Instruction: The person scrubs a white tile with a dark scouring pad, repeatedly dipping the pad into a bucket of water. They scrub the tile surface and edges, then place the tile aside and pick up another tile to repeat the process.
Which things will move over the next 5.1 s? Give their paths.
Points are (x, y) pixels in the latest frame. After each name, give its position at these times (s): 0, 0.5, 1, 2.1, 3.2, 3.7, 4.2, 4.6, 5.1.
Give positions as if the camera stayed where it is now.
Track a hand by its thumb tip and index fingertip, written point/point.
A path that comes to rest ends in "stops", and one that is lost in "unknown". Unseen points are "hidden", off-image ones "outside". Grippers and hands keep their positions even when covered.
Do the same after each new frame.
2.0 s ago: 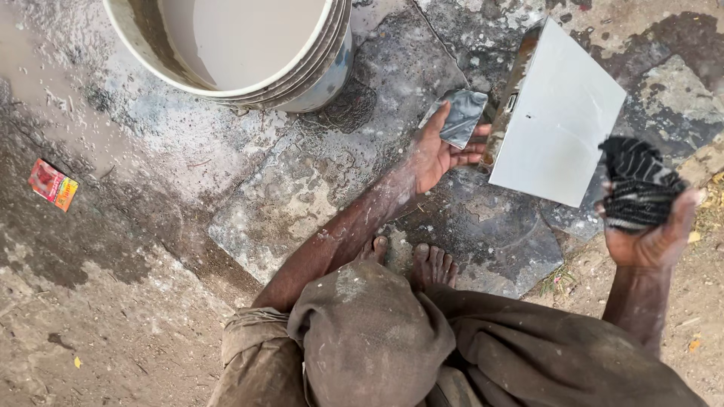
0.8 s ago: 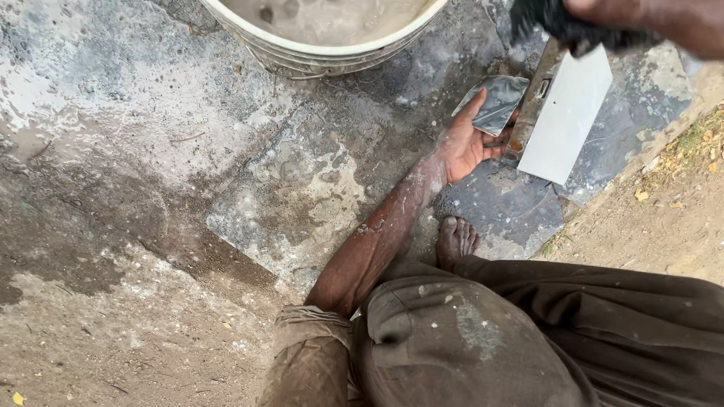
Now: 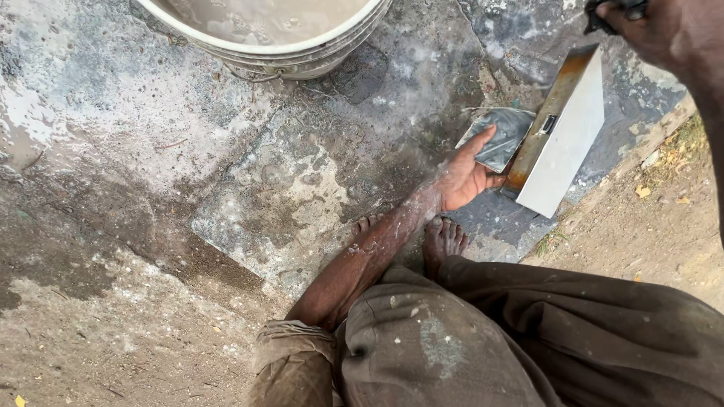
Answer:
white rectangular tile panel: (562, 132) (564, 127) (564, 135) (534, 153) (524, 159) (551, 162) (542, 155) (536, 157) (528, 171)
dark striped scouring cloth: (611, 14) (545, 155) hidden (539, 195) (517, 114) (521, 91) (583, 136) (544, 206) (579, 258)
gray sandpaper piece: (498, 138) (495, 145) (500, 138) (463, 129) (452, 120) (476, 137) (477, 127) (473, 123) (467, 128)
left hand: (490, 127)/(506, 138) (490, 134)/(513, 147) (490, 130)/(512, 141) (475, 139)/(456, 140) (471, 144)/(428, 141) (506, 158)/(473, 144) (502, 157)/(474, 145) (497, 153)/(471, 134) (490, 158)/(467, 136)
right hand: (593, 17)/(598, 8) (546, 171)/(528, 144) unknown

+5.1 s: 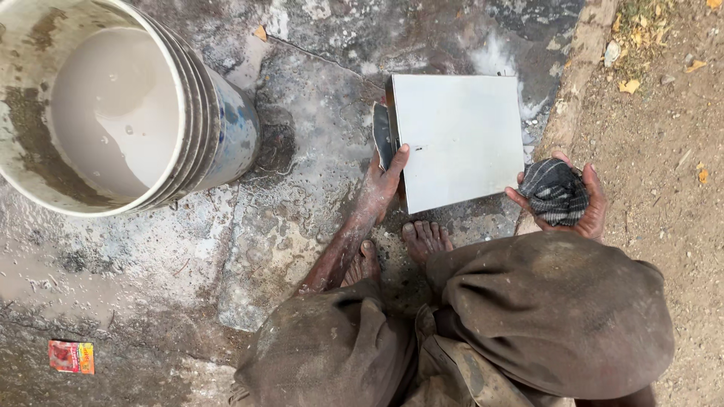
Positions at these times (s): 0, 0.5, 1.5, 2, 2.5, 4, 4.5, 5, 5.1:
white rectangular tile panel: (457, 139) (433, 114) (391, 137) (385, 148) (388, 139) (376, 133) (381, 137) (378, 137) (374, 139)
dark striped scouring cloth: (554, 191) (314, 17) hidden hidden hidden hidden hidden hidden (131, 109)
gray sandpaper piece: (382, 135) (368, 101) (332, 138) (333, 142) (333, 152) (324, 150) (332, 152) (328, 149) (326, 149)
left hand: (408, 150)/(395, 138) (396, 128)/(385, 108) (359, 152)/(356, 138) (360, 155)/(354, 142) (360, 165)/(355, 149) (350, 159)/(347, 146) (358, 160)/(358, 154) (353, 158)/(352, 153) (353, 156)/(349, 147)
right hand: (583, 169)/(557, 161) (284, 4)/outside unknown

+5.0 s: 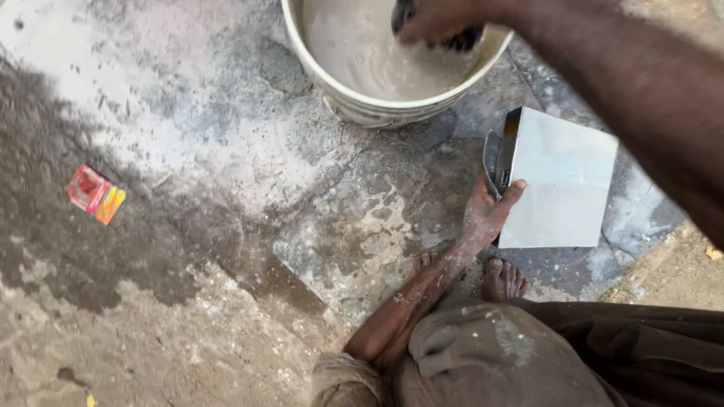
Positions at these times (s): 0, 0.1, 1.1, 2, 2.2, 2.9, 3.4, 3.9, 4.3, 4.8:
white rectangular tile panel: (554, 181) (553, 180) (560, 191) (540, 191) (543, 192) (547, 188) (548, 191) (534, 195) (547, 196) (574, 191)
dark striped scouring cloth: hidden (417, 26) (647, 307) (567, 204) (518, 188) (524, 189) (540, 173) (591, 180) (578, 238) (534, 224)
gray sandpaper piece: (492, 163) (493, 161) (491, 158) (466, 157) (466, 157) (466, 158) (470, 161) (461, 162) (471, 161) (494, 167)
left hand: (521, 185)/(507, 178) (525, 183)/(511, 172) (519, 182)/(492, 169) (482, 174)/(478, 180) (479, 176)/(480, 182) (474, 179)/(475, 181) (483, 176)/(482, 180) (473, 181)/(473, 184) (480, 179)/(484, 184) (491, 176)/(516, 190)

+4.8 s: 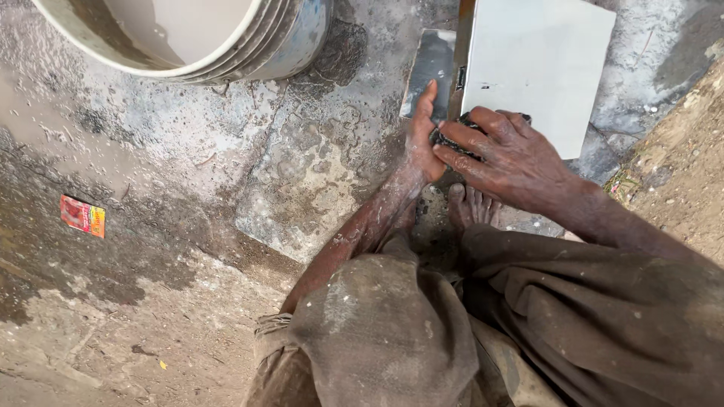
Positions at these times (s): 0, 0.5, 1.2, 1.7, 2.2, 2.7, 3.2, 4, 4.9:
white rectangular tile panel: (532, 74) (529, 82) (593, 144) (578, 155) (567, 149) (570, 150) (568, 144) (550, 83) outside
dark striped scouring cloth: (473, 132) outside outside (583, 98) (644, 127) (696, 158) (692, 151) (563, 183) (426, 173)
gray sandpaper piece: (430, 74) (441, 62) (472, 132) (484, 137) (464, 134) (453, 132) (454, 129) (406, 55) outside
left hand: (429, 85)/(465, 94) (449, 72)/(435, 100) (502, 167)/(489, 126) (507, 161)/(494, 123) (487, 164)/(474, 123) (481, 158)/(468, 121) (477, 156)/(469, 117) (431, 79)/(408, 70) outside/(407, 11)
right hand: (474, 169)/(442, 146) outside outside (595, 156)/(592, 116) (637, 158)/(638, 128) (697, 152)/(709, 138) (716, 148)/(709, 120) (565, 172)/(554, 159) (442, 141)/(420, 127)

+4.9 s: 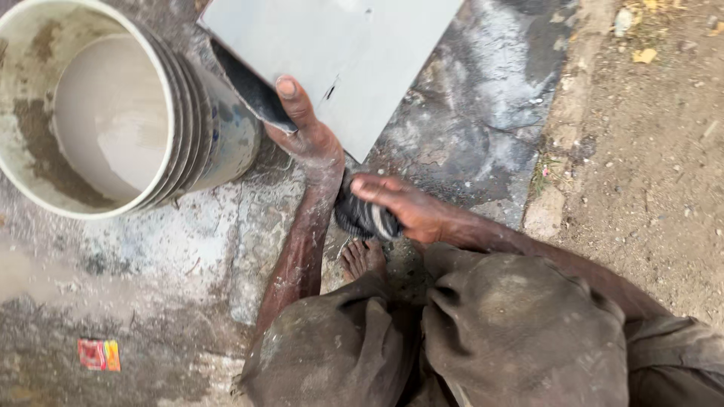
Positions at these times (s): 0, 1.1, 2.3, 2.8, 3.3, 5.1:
white rectangular tile panel: (337, 45) outside outside outside outside outside
dark striped scouring cloth: (364, 213) (504, 132) (600, 183) (558, 144) (536, 60) (341, 182)
gray sandpaper piece: (251, 88) outside outside outside outside (314, 175)
left hand: (290, 90)/(299, 101) outside outside outside outside (314, 179)/(323, 186)
right hand: (360, 183)/(350, 177) (530, 102)/(492, 77) (646, 167)/(624, 161) (588, 127)/(572, 126) (561, 29)/(544, 31) unknown

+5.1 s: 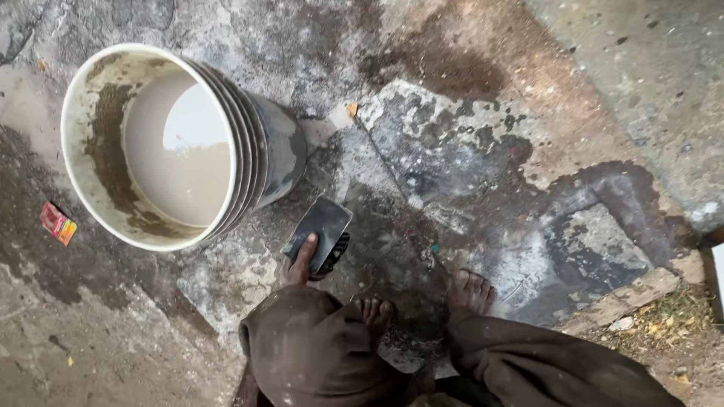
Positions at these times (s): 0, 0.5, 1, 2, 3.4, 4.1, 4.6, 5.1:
white rectangular tile panel: hidden (496, 210) (379, 224) (386, 228) stops
dark striped scouring cloth: (333, 256) (319, 283) (312, 296) (311, 261) hidden (415, 256) (397, 228) (406, 184)
gray sandpaper piece: (318, 233) (299, 261) (292, 277) (295, 240) (285, 270) (313, 286) (316, 285) (322, 285)
left hand: (313, 242)/(319, 242) (285, 275)/(299, 261) (281, 286)/(303, 279) (282, 269)/(302, 242) (276, 275)/(303, 261) (302, 290)/(324, 278) (306, 288)/(325, 277) (310, 289)/(333, 277)

